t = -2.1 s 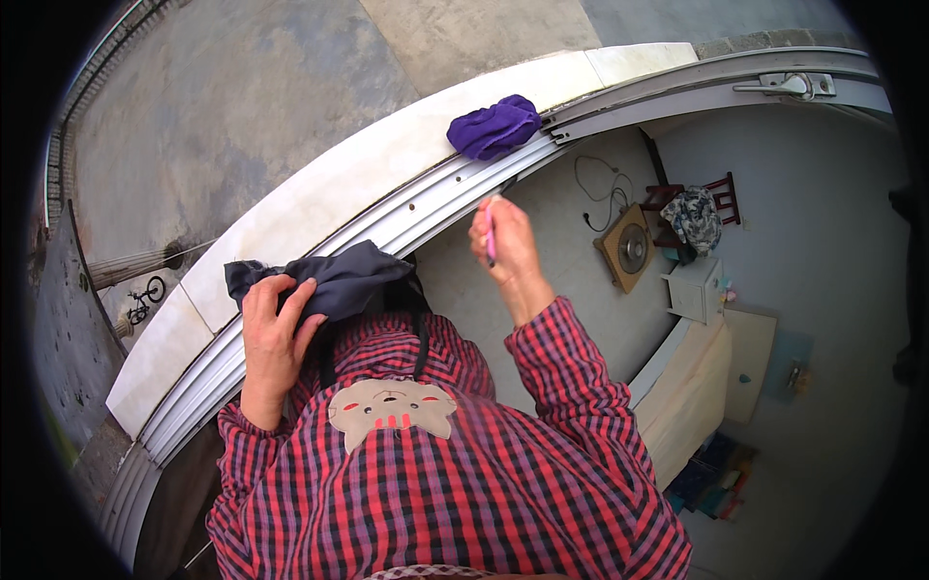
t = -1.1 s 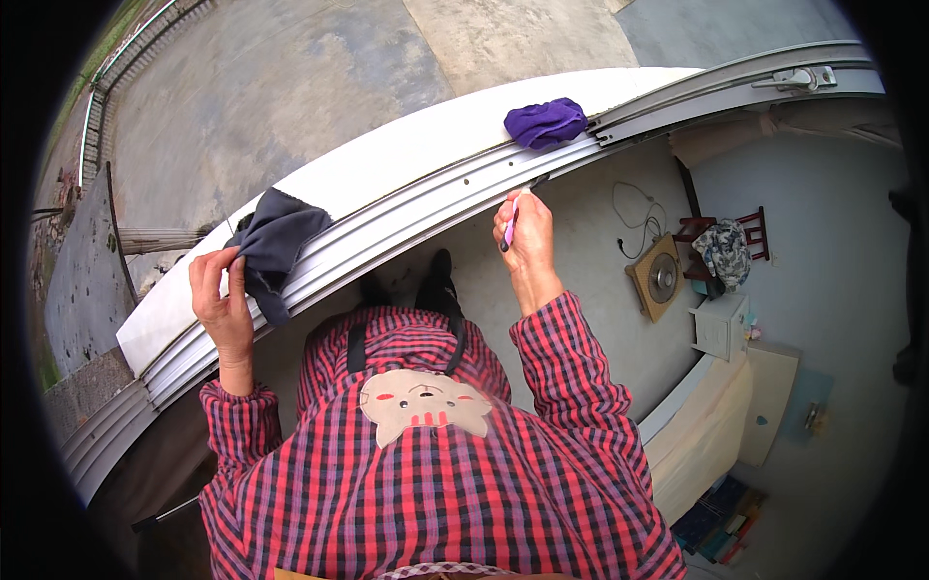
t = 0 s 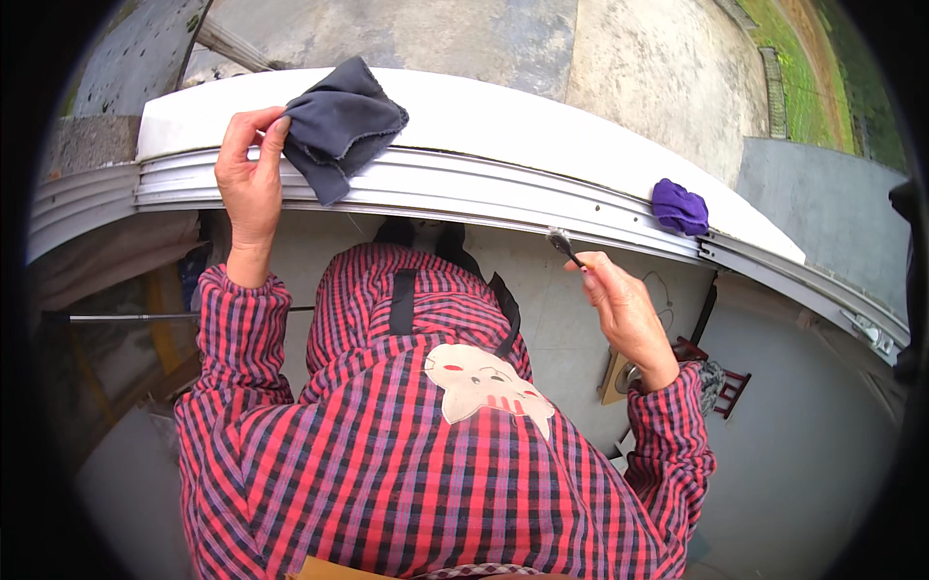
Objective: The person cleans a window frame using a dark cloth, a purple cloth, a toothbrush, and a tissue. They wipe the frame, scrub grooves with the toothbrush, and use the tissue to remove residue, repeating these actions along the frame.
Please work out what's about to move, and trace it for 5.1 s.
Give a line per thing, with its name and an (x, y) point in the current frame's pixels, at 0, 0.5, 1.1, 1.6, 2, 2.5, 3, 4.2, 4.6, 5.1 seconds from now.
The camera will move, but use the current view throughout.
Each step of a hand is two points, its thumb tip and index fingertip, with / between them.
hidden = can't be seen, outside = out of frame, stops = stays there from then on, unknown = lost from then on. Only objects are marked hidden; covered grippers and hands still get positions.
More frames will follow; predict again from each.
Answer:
dark grey cloth: (341, 125) (226, 152) (231, 258) (250, 269) (263, 273) (255, 296) (249, 315) (364, 261) (232, 284) (340, 205)
pink and black toothbrush: (584, 267) (596, 249) (573, 237) (491, 221) (484, 218) (427, 194) (360, 179) (359, 161) (301, 149) (426, 131)
left hand: (284, 122)/(282, 113) (166, 190)/(168, 170) (180, 315)/(174, 282) (206, 326)/(199, 291) (217, 322)/(216, 294) (224, 350)/(219, 322) (228, 374)/(223, 342) (316, 258)/(322, 240) (273, 273)/(268, 261) (346, 233)/(339, 215)
right hand: (585, 277)/(574, 266) (602, 259)/(612, 257) (574, 237)/(593, 252) (509, 232)/(538, 240) (495, 229)/(529, 237) (446, 204)/(485, 206) (377, 190)/(415, 185) (355, 166)/(397, 157) (314, 149)/(351, 145) (423, 136)/(452, 161)

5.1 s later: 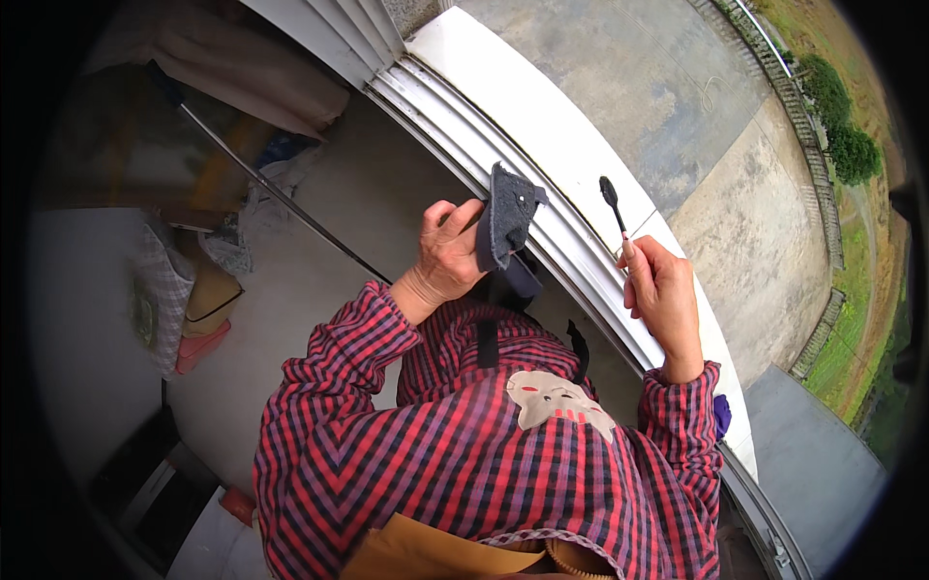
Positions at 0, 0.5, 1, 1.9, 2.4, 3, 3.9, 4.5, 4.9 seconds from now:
dark grey cloth: (508, 225) (394, 109) (539, 232) (345, 82) (463, 200) (405, 153) (354, 83) (331, 78) (307, 79)
pink and black toothbrush: (626, 238) (663, 261) (678, 281) (651, 282) (647, 304) (657, 337) (656, 330) (657, 339) (643, 348)
left hand: (494, 249)/(502, 232) (425, 149)/(411, 131) (505, 235)/(517, 227) (343, 100)/(343, 82) (423, 207)/(443, 189) (362, 169)/(388, 139) (376, 113)/(358, 95) (347, 98)/(332, 83) (315, 92)/(297, 83)
right hand: (625, 242)/(623, 271) (665, 267)/(652, 287) (678, 288)/(665, 304) (651, 290)/(639, 306) (649, 309)/(636, 323) (656, 342)/(641, 349) (654, 336)/(639, 342) (657, 341)/(642, 350) (642, 350)/(631, 358)

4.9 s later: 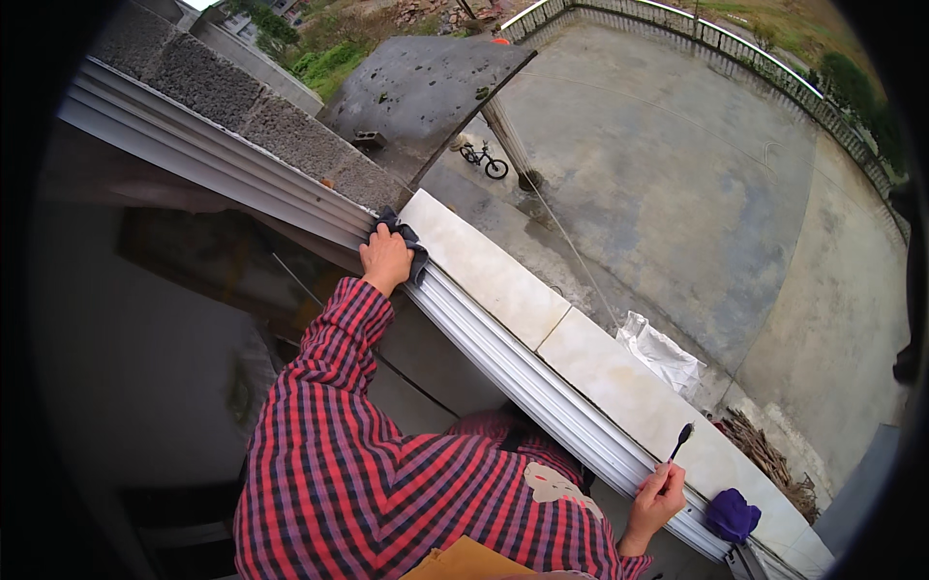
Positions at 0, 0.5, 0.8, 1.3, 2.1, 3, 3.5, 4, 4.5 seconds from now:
dark grey cloth: (401, 242) (420, 268) (413, 265) (464, 309) (434, 226) (510, 369) (532, 393) (449, 304) (544, 354)
pink and black toothbrush: (669, 463) (661, 460) (670, 468) (668, 467) (667, 474) (653, 465) (686, 484) (693, 488) (684, 497)
left hand: (407, 254)/(394, 245) (421, 287)/(424, 271) (416, 284)/(413, 263) (462, 333)/(460, 317) (417, 243)/(422, 230) (503, 389)/(512, 381) (526, 415)/(543, 408) (445, 314)/(453, 310) (544, 333)/(557, 328)
right hand: (666, 465)/(658, 472) (656, 464)/(648, 470) (664, 471)/(655, 476) (659, 469)/(651, 474) (659, 475)/(653, 477) (647, 468)/(645, 470) (677, 485)/(672, 487) (685, 492)/(678, 492) (680, 503)/(679, 505)

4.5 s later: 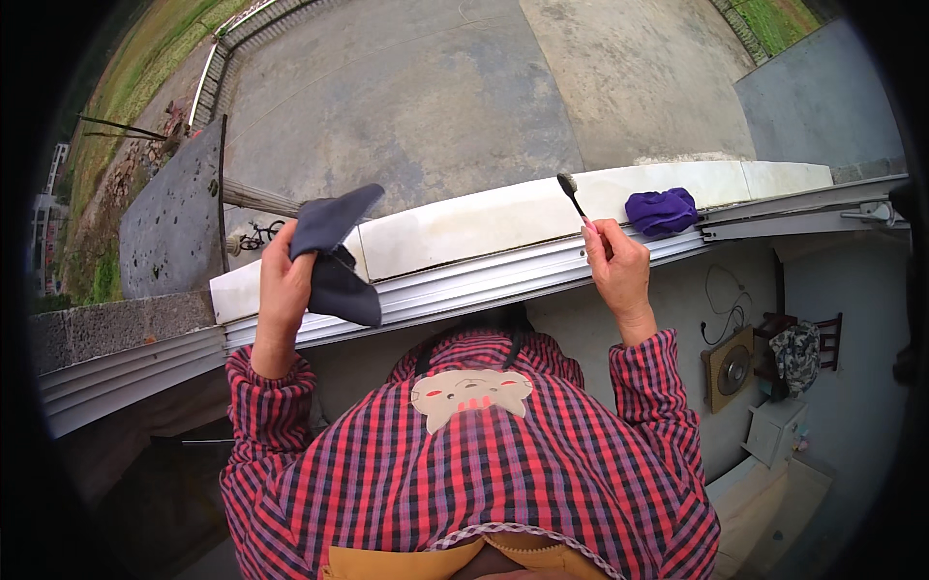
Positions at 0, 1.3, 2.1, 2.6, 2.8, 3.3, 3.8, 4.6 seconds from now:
dark grey cloth: (334, 252) (469, 127) stops
pink and black toothbrush: (586, 222) (662, 313) hidden hidden hidden hidden hidden hidden
left hand: (315, 239)/(320, 225) (571, 259)/(570, 260) (691, 338)/(687, 340) (729, 409)/(724, 408) (716, 387)/(711, 387) (757, 417)/(753, 417) (735, 468)/(729, 470) (747, 469)/(741, 471)
right hand: (589, 228)/(593, 232) (634, 324)/(636, 327) (537, 512)/(535, 515) (674, 511)/(672, 508) (740, 495)/(738, 492) (770, 469)/(773, 468) (784, 429)/(783, 429) (787, 434)/(782, 438)

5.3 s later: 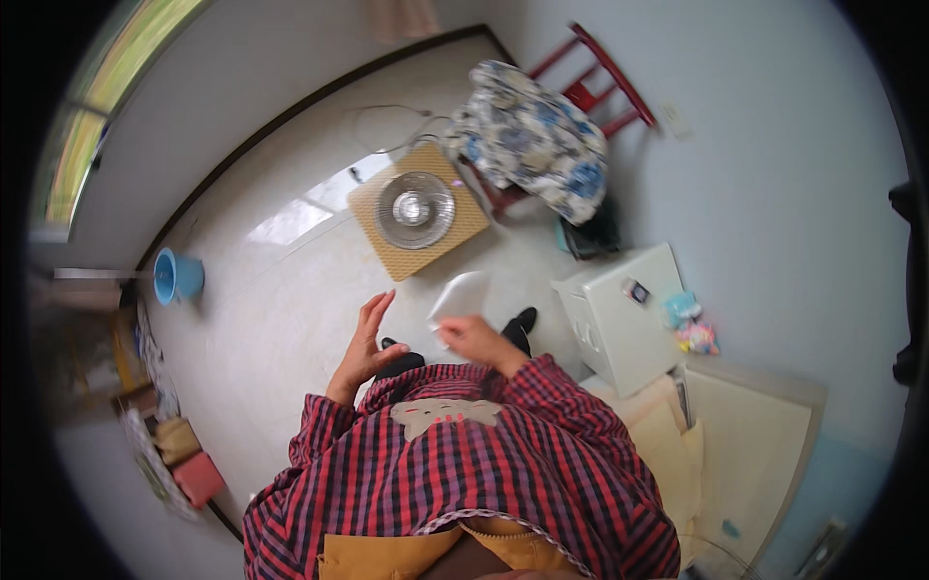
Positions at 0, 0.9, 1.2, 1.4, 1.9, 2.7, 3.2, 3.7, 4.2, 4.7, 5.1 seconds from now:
white tissue: (460, 300) (189, 263) (96, 212) (88, 201) (79, 160) (69, 165) (83, 146) (93, 139) (81, 151) (74, 158) (84, 152)
rolled white tissue: hidden (169, 338) (92, 281) (83, 242) (72, 194) (59, 194) (62, 188) (66, 195) (63, 195) (65, 184) (65, 182)
left hand: (407, 346)/(392, 297) (157, 335)/(160, 332) (87, 272)/(93, 275) (83, 228)/(82, 228) (75, 190)/(74, 177) (61, 190)/(60, 185) (64, 185)/(64, 180) (69, 193)/(69, 186) (66, 193)/(67, 187) (67, 182)/(69, 177) (68, 180)/(69, 173)
right hand: (442, 331)/(446, 334) (186, 242)/(191, 234) (95, 204)/(99, 196) (88, 187)/(91, 180) (80, 152)/(83, 147) (72, 150)/(68, 152) (85, 138)/(83, 138) (94, 133)/(94, 129) (82, 149)/(81, 146) (77, 154)/(75, 152) (86, 149)/(86, 142)

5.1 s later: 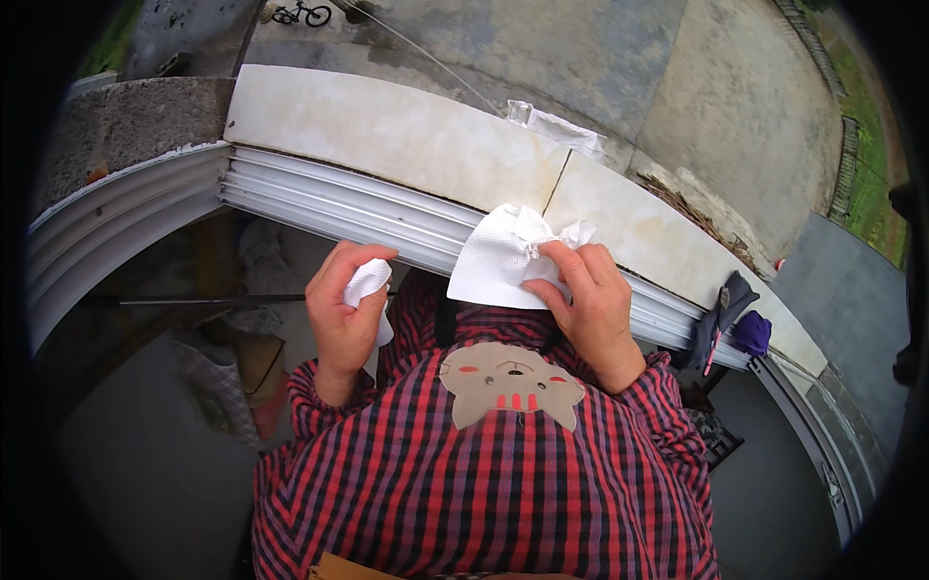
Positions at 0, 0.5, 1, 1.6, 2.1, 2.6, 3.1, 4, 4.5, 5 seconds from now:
white tissue: (511, 257) (586, 259) (522, 252) (663, 313) (487, 270) (620, 324) (330, 232) (485, 261) (295, 210) (517, 320)
rolled white tissue: (370, 291) (365, 280) (359, 299) (342, 263) (343, 255) (335, 261) (271, 294) (274, 308) (274, 324) (351, 369)
left hand: (383, 283)/(389, 252) (377, 270)/(384, 246) (373, 291)/(383, 264) (358, 254)/(368, 229) (355, 243)/(365, 221) (349, 250)/(352, 229) (278, 277)/(273, 257) (282, 289)/(278, 270) (275, 302)/(268, 289) (348, 386)/(342, 328)
right hand: (535, 286)/(547, 255) (615, 289)/(613, 268) (539, 289)/(536, 246) (674, 337)/(673, 314) (503, 306)/(504, 274) (636, 350)/(632, 322) (347, 278)/(342, 245) (498, 293)/(481, 262) (315, 255)/(309, 224) (528, 335)/(525, 323)

